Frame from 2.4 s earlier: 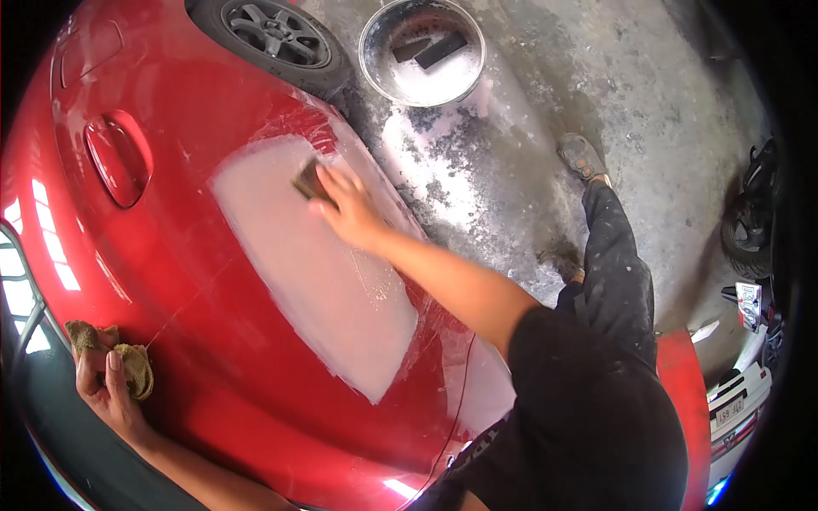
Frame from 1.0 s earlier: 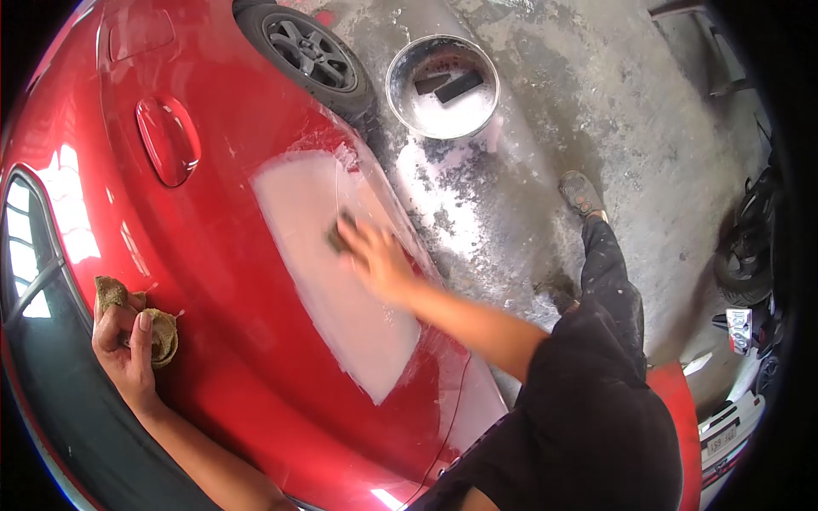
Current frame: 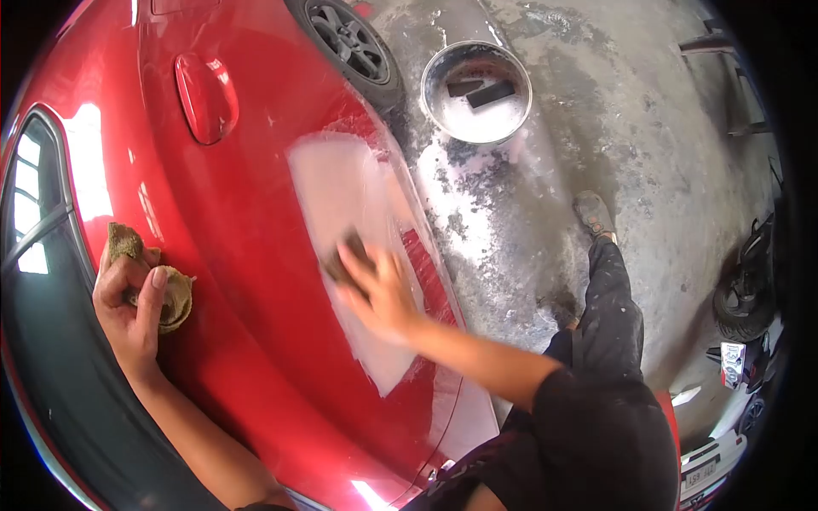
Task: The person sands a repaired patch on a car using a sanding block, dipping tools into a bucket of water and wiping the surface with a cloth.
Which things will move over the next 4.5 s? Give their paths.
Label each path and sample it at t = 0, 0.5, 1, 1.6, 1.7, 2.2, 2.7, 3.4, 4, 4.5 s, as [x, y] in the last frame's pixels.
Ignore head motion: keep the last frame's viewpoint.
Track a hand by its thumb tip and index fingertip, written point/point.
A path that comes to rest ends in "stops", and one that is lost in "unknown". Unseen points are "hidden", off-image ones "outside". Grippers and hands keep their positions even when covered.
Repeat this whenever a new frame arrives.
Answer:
dark sanding block: [349, 263] [317, 170] [327, 201] [352, 259] [338, 175] [359, 183] [373, 255] [373, 197] [393, 297] [373, 271]
right hand: [332, 270]/[333, 225] [312, 204]/[318, 163] [322, 238]/[328, 192] [341, 272]/[343, 227] [331, 207]/[339, 167] [353, 212]/[363, 172] [370, 280]/[382, 239] [372, 235]/[386, 198] [389, 303]/[400, 263] [372, 282]/[384, 239]

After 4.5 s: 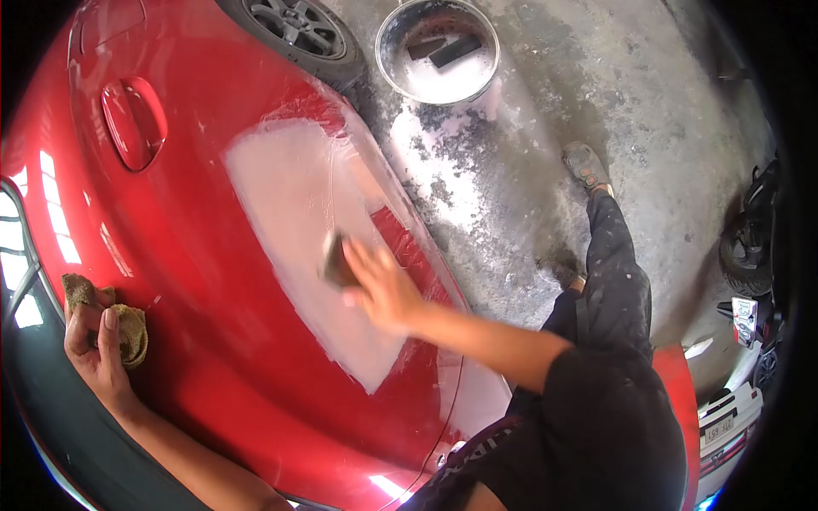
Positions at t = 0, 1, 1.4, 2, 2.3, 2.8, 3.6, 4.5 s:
dark sanding block: [340, 262] [583, 104] [700, 216] [682, 236] [643, 108] [259, 230] [300, 175] [329, 227]
yellow-green cloth: [111, 324] [101, 314] [438, 58] [456, 60] [466, 61] [275, 277] [202, 348] [202, 341]
left hand: [106, 307]/[108, 317] [101, 288]/[99, 312] [441, 46]/[427, 57] [476, 78]/[467, 88] [446, 69]/[442, 72] [269, 284]/[264, 261] [220, 354]/[193, 339] [227, 350]/[197, 327]
right hand: [341, 274]/[347, 225] [582, 103]/[576, 94] [699, 209]/[697, 203] [681, 230]/[683, 225] [640, 104]/[636, 93] [296, 242]/[270, 197] [305, 218]/[309, 171] [336, 264]/[342, 218]

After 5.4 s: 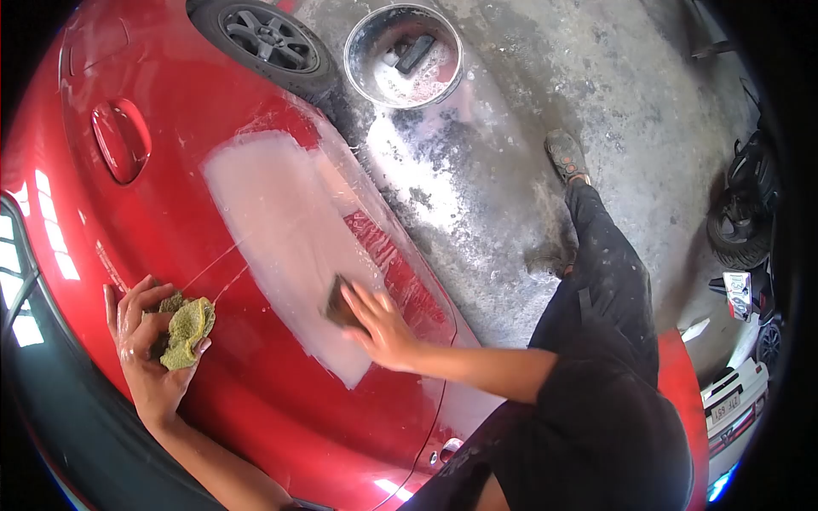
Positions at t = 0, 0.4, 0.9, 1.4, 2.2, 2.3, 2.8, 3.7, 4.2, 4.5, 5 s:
dark sanding block: [345, 305] [337, 296] [307, 273] [293, 186] [270, 219] [253, 167] [250, 204] [311, 262] [328, 290] [312, 242] [344, 302]
right hand: [340, 317]/[340, 271] [334, 312]/[337, 263] [309, 293]/[309, 241] [294, 215]/[303, 174] [272, 246]/[274, 196] [254, 202]/[260, 157] [259, 242]/[253, 196] [314, 282]/[304, 237] [323, 301]/[324, 252] [319, 275]/[322, 227] [337, 311]/[340, 263]

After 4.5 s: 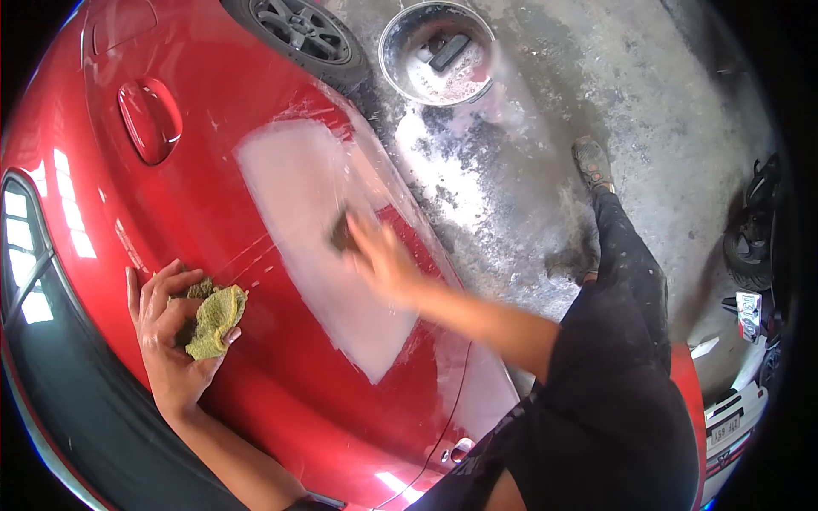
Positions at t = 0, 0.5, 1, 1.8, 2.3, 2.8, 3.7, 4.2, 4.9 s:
dark sanding block: [345, 234] [373, 296] [357, 250] [333, 235] hidden hidden [291, 192] [327, 269] [325, 175]
left hand: [236, 327]/[206, 308] [236, 325]/[207, 305] [233, 325]/[206, 306] [237, 323]/[201, 303] [231, 335]/[207, 311] [237, 336]/[215, 311] [210, 345]/[189, 330] [211, 344]/[191, 328] [220, 329]/[198, 312]
right hand: [350, 268]/[356, 220] [366, 305]/[372, 257] [351, 265]/[360, 217] [331, 267]/[340, 212] [292, 190]/[304, 191] [299, 204]/[308, 167] [281, 199]/[286, 155] [324, 282]/[321, 233] [317, 187]/[324, 148]

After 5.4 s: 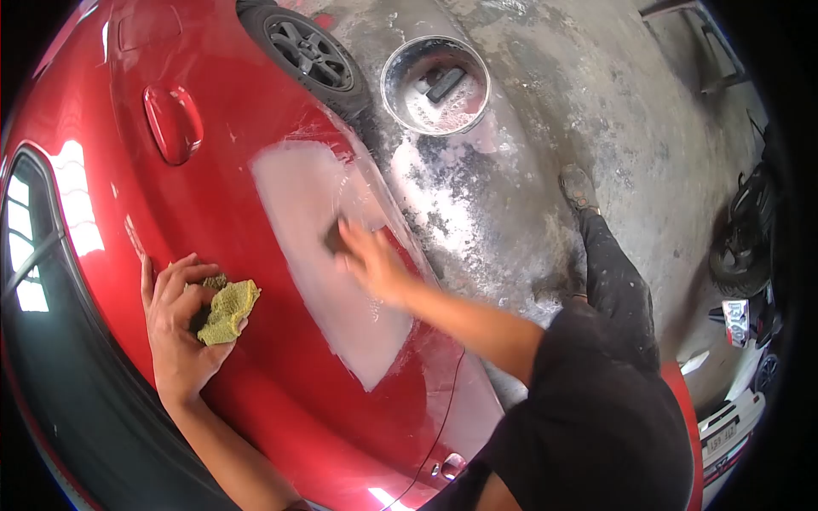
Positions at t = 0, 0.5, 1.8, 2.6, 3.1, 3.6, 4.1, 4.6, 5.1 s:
dark sanding block: [340, 239] [349, 301] [333, 239] [342, 262] [341, 217] [355, 217] [360, 258] [360, 297] [337, 268]
right hand: [340, 265]/[347, 224] [351, 316]/[352, 273] [332, 266]/[337, 221] [340, 284]/[346, 239] [338, 231]/[345, 195] [349, 231]/[357, 197] [360, 280]/[363, 240] [358, 314]/[359, 273] [334, 294]/[329, 253]

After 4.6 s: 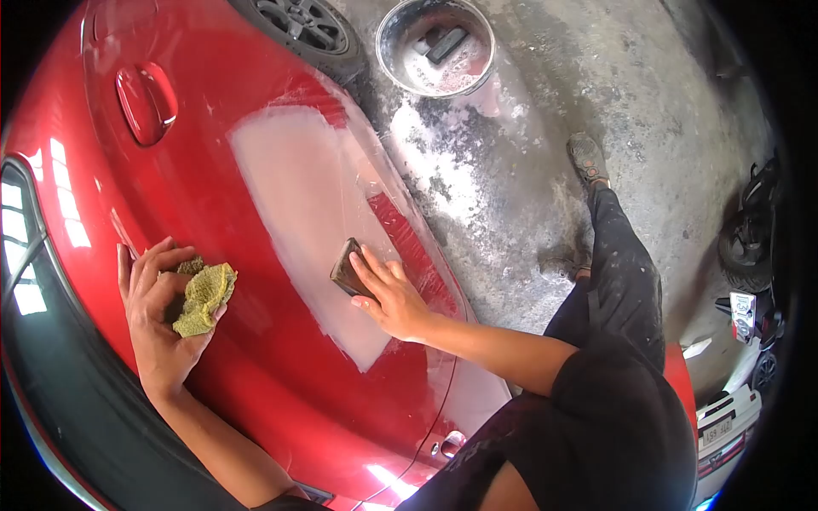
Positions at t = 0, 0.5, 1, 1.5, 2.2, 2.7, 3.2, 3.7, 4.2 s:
dark sanding block: [353, 272] [326, 242] [278, 170] [267, 154] [275, 187] [264, 149] [282, 164] [319, 230] [352, 268]
left hand: [223, 299]/[195, 281] [224, 300]/[194, 284] [220, 300]/[196, 290] [214, 299]/[200, 289] [210, 313]/[197, 297] [216, 312]/[207, 297] [209, 305]/[195, 303] stops
right hand: [352, 290]/[352, 246] [324, 271]/[317, 227] [275, 197]/[274, 155] [265, 180]/[261, 140] [271, 214]/[266, 168] [264, 180]/[260, 138] [280, 193]/[276, 149] [319, 255]/[319, 205] [350, 291]/[350, 243]

